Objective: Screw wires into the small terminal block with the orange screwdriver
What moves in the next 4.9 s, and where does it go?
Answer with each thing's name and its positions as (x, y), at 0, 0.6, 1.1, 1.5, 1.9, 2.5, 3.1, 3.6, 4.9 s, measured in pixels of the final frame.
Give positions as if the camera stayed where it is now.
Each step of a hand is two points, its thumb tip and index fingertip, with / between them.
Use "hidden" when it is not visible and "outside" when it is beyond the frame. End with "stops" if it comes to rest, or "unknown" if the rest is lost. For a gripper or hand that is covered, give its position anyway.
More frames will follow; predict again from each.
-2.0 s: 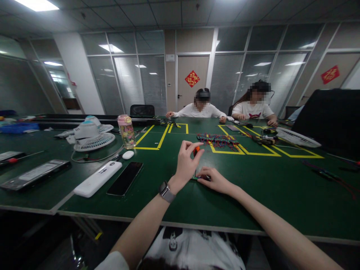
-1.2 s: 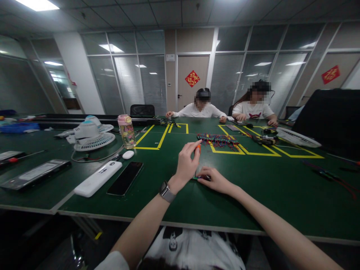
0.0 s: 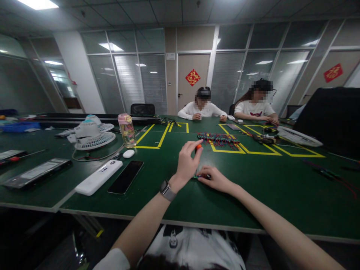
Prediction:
left hand: (201, 148)/(204, 141) (198, 148)/(205, 140) (199, 148)/(205, 140) (199, 147)/(205, 139) (197, 146)/(204, 140) (191, 144)/(197, 139) (195, 144)/(197, 139) stops

